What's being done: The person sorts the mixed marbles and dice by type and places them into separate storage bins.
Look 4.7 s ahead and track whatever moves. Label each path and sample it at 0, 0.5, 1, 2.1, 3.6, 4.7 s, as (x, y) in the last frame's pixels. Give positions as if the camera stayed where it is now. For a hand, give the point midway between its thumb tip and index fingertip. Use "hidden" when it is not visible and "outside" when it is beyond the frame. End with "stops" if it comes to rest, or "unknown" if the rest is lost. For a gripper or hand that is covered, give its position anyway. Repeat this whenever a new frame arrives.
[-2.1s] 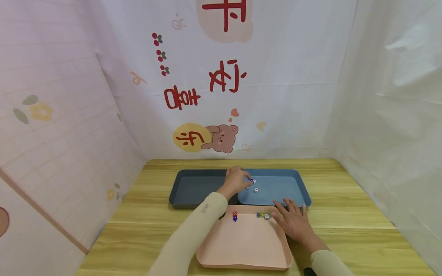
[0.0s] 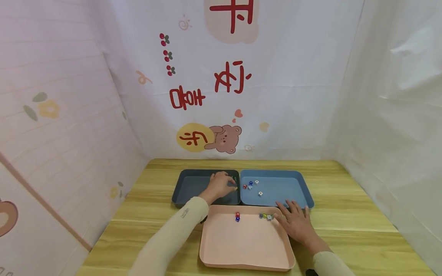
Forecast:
red die: (238, 214) (238, 214) (238, 214) (238, 214) (238, 216) (253, 177)
left hand: (236, 188) (233, 192) (232, 194) (233, 197) (240, 219) (254, 181)

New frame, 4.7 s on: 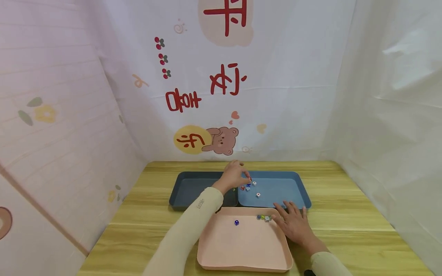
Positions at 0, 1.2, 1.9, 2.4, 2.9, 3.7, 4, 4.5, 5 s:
red die: (250, 179) (252, 192) stops
blue die: (236, 222) (236, 222) (236, 222) (236, 222) (236, 222) (236, 221) (235, 213) (244, 195) (256, 180)
left hand: (250, 182) (242, 181) (234, 194) (236, 216) (238, 225) (237, 224) (237, 216) (246, 198) (258, 182)

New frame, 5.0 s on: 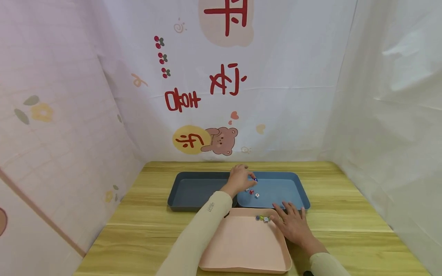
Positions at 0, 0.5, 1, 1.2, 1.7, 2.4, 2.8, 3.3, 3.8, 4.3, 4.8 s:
blue die: (256, 180) (257, 189) stops
blue-green marble: (258, 218) (258, 218) (258, 218) (258, 218) (258, 218) (258, 218) (258, 218) (258, 218) (258, 218) (258, 220) (269, 222)
left hand: (257, 183) (262, 182) (255, 183) (253, 184) (253, 197) (255, 207) (256, 211) (258, 212) (260, 215) (258, 223) (261, 227)

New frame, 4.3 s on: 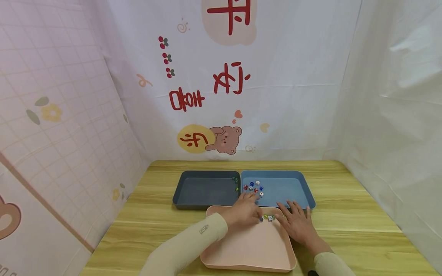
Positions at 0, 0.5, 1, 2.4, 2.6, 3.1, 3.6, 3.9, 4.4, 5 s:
yellow-green marble: (266, 217) (266, 217) (266, 218) (244, 196) (233, 185) hidden hidden hidden (229, 178) (229, 178)
blue-green marble: (262, 219) (273, 220) stops
left hand: (262, 221) (265, 226) (268, 226) (246, 199) (234, 188) (215, 175) (225, 174) (243, 180) (269, 206) (272, 220)

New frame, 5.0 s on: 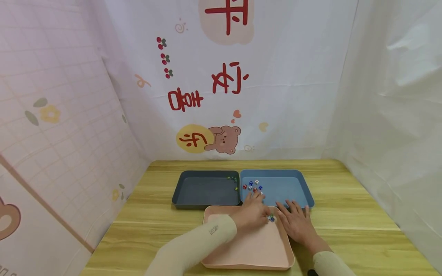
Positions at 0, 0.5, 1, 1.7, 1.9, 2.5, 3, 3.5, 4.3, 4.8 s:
white die: (269, 218) (268, 218) (260, 193) (249, 180) (250, 181) hidden hidden (244, 193) stops
green marble: (272, 216) (272, 216) (272, 216) (272, 216) (272, 216) (272, 216) (272, 216) (271, 215) (261, 206) hidden
left hand: (271, 220) (269, 222) (262, 196) (250, 181) (251, 183) (256, 189) (266, 206) (272, 214) (262, 208) (244, 194)

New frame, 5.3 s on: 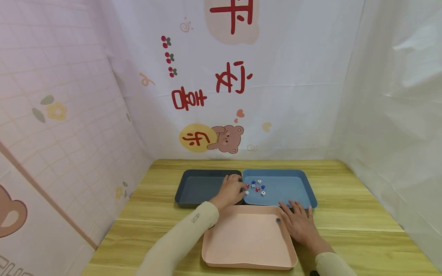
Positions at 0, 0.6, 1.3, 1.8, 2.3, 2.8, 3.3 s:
blue-green marble: (278, 220) (278, 220) (274, 215) (269, 208) (250, 184) (225, 176) hidden
left hand: (247, 193) (263, 201) (274, 219) (270, 210) (251, 187) (225, 178) (218, 177)

